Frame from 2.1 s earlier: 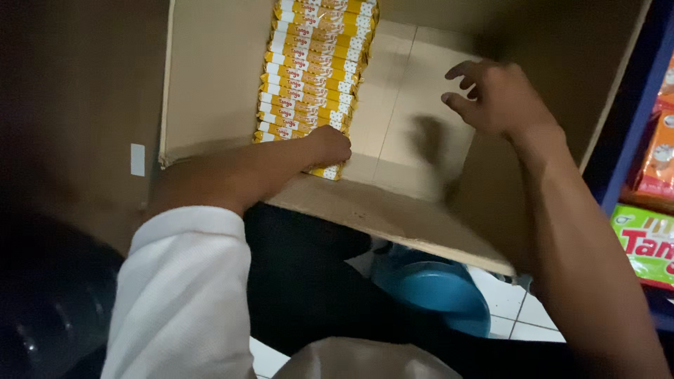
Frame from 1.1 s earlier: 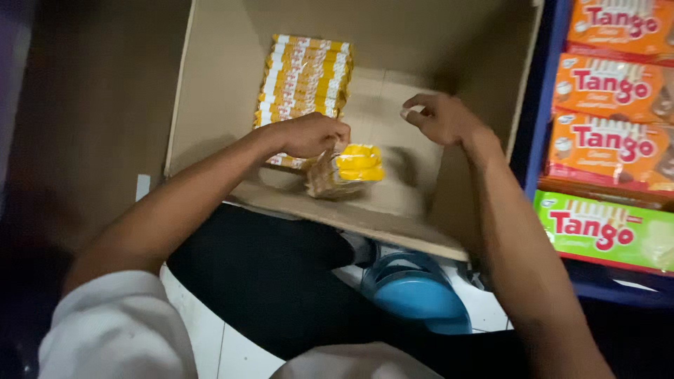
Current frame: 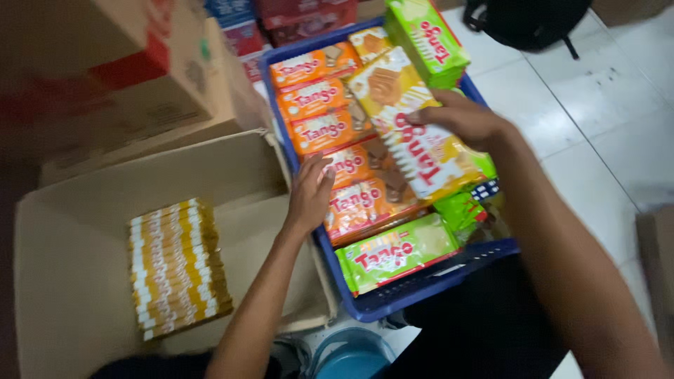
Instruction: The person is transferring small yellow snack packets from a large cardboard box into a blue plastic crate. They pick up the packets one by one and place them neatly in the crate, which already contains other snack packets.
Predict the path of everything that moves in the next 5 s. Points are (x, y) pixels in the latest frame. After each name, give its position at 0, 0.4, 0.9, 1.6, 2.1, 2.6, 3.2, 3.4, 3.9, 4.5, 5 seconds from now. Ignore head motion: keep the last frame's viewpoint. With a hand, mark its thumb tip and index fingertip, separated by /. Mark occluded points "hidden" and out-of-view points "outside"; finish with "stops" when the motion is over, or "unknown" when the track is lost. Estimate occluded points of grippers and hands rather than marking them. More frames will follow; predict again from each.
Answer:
yellow Tango wafer packet: (413, 124) (481, 131) (479, 121) (481, 119) (475, 118) (488, 123) stops
yellow Tango wafer packet: hidden hidden hidden hidden hidden (176, 327) (176, 327) (177, 318) (157, 325) stops
left hand: (331, 169)/(333, 159) (352, 190)/(343, 178) (354, 193)/(345, 183) (355, 193)/(346, 184) (353, 193)/(345, 185) (300, 203)/(303, 194) (185, 325)/(199, 301) (199, 323)/(206, 295) (226, 317)/(229, 308) (222, 314)/(223, 301) (217, 313)/(218, 307)
right hand: (409, 119)/(403, 108) (483, 121)/(479, 117) (488, 107)/(489, 95) (464, 133)/(497, 92) (455, 133)/(483, 86) (303, 196)/(316, 196) (237, 260)/(238, 257) (235, 274)/(234, 269) (228, 276)/(228, 271) (229, 273)/(228, 267) (229, 272)/(228, 265)

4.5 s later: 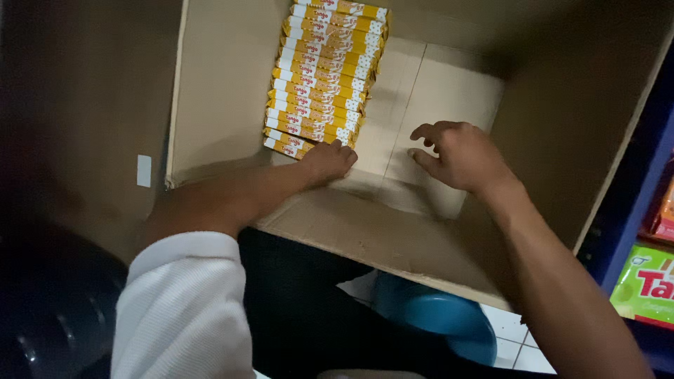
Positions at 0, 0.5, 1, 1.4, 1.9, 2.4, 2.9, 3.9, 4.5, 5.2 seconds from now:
yellow Tango wafer packet: (293, 147) (295, 147) (301, 148) (354, 169) outside outside outside outside stops
left hand: (341, 168)/(348, 155) (337, 163)/(340, 158) (331, 161)/(338, 154) (349, 160)/(359, 136) outside outside outside (541, 159)/(553, 132) (335, 164)/(337, 150) (322, 168)/(344, 171)
right hand: (416, 149)/(414, 139) (417, 148)/(416, 136) (416, 143)/(414, 131) (406, 160)/(412, 131) (573, 114)/(599, 28) outside outside outside (395, 147)/(391, 135) (394, 141)/(390, 130)

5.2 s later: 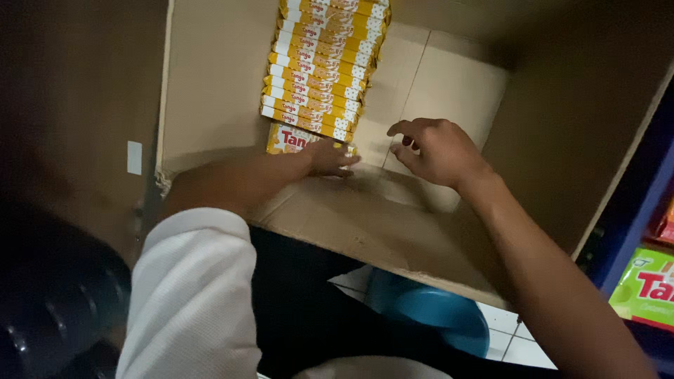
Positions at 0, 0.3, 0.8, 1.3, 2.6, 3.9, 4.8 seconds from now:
yellow Tango wafer packet: (305, 142) (312, 142) (345, 158) (601, 190) outside hidden hidden
yellow Tango wafer packet: hidden hidden (313, 128) (313, 128) (313, 128) (327, 134) (341, 142)
left hand: (321, 163)/(343, 166) (355, 170)/(355, 169) (351, 162)/(355, 166) (544, 160)/(562, 115) (669, 272)/outside (317, 148)/(323, 137) (343, 140)/(352, 136)
right hand: (396, 145)/(392, 132) (403, 141)/(399, 129) (428, 137)/(422, 117) (576, 225)/(582, 138) outside (434, 150)/(432, 142) (437, 148)/(433, 132)

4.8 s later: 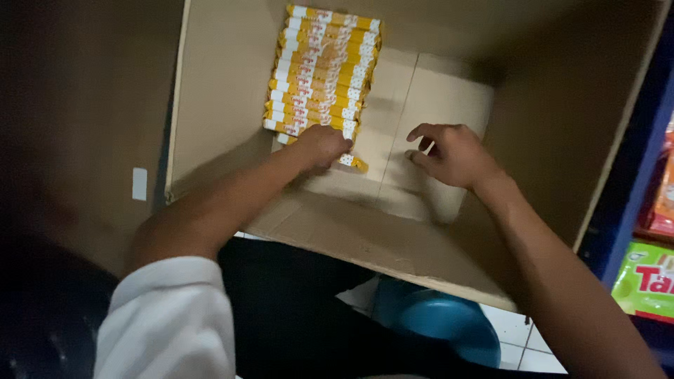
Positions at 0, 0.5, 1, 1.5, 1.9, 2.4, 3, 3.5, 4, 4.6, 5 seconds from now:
yellow Tango wafer packet: (329, 155) (464, 82) outside outside outside outside outside stops
yellow Tango wafer packet: hidden hidden (323, 144) (323, 144) (323, 144) (323, 144) (323, 144) (323, 144) (309, 143) (310, 136) (347, 131)
left hand: (330, 153)/(339, 149) (436, 100)/(437, 61) outside (634, 214)/(640, 158) (636, 217)/(653, 163) (642, 217)/(658, 164) (582, 221)/(643, 174) (305, 124)/(311, 117) (315, 144)/(321, 138) (320, 144)/(322, 142) (326, 143)/(325, 130)
right hand: (416, 152)/(412, 138) (480, 150)/(490, 79) outside outside outside outside outside (611, 148)/(637, 129) (435, 123)/(442, 114) (449, 120)/(456, 109) (445, 124)/(449, 108)

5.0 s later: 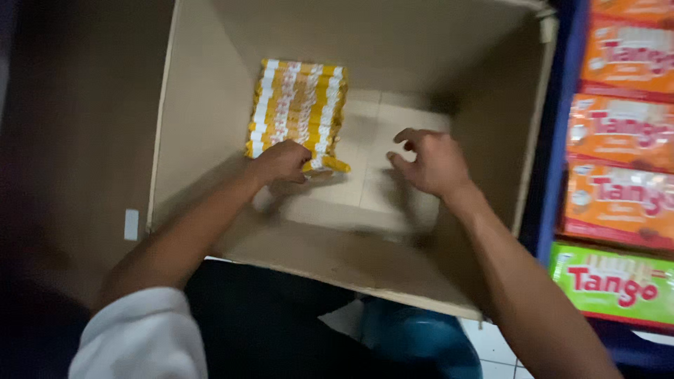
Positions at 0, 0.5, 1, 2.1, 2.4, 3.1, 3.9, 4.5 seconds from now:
yellow Tango wafer packet: (318, 166) (460, 126) outside outside outside outside outside outside
yellow Tango wafer packet: hidden hidden hidden hidden hidden hidden (336, 183) (294, 162)
left hand: (301, 177)/(300, 166) (427, 120)/(426, 91) (654, 213)/(658, 155) (657, 95)/(648, 68) (654, 97)/(648, 71) (662, 96)/(646, 69) (599, 99)/(606, 83) (302, 159)/(304, 157)
right hand: (394, 156)/(398, 142) (485, 139)/(484, 84) outside outside outside outside (641, 83)/(637, 87) (417, 169)/(422, 177)

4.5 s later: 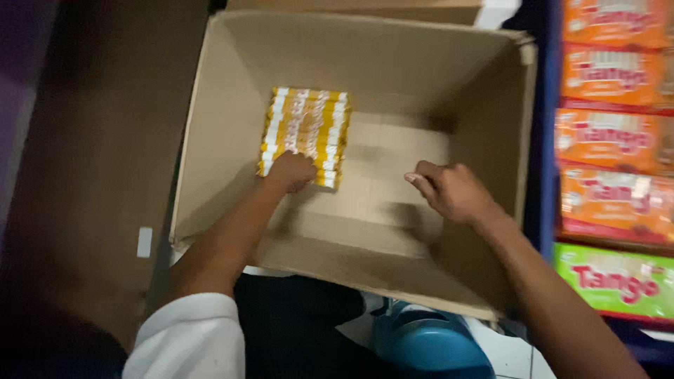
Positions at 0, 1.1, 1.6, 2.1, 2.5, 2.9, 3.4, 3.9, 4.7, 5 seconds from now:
yellow Tango wafer packet: (299, 176) (338, 173) (462, 113) outside outside outside outside outside hidden hidden
yellow Tango wafer packet: hidden hidden hidden (311, 169) (311, 169) (311, 169) (311, 169) (311, 169) (297, 168) (295, 177)
left hand: (305, 176)/(307, 174) (328, 185)/(335, 163) (401, 107)/(370, 61) (602, 50)/(560, 48) (636, 96)/(598, 59) (634, 102)/(597, 64) (629, 106)/(600, 62) (572, 100)/(553, 53) (305, 173)/(310, 169) (308, 179)/(313, 178)
right hand: (415, 177)/(420, 184) (405, 175)/(406, 168) (417, 169)/(473, 83) outside outside outside outside (581, 89)/(579, 96) (379, 173)/(374, 166) (373, 167)/(369, 158)

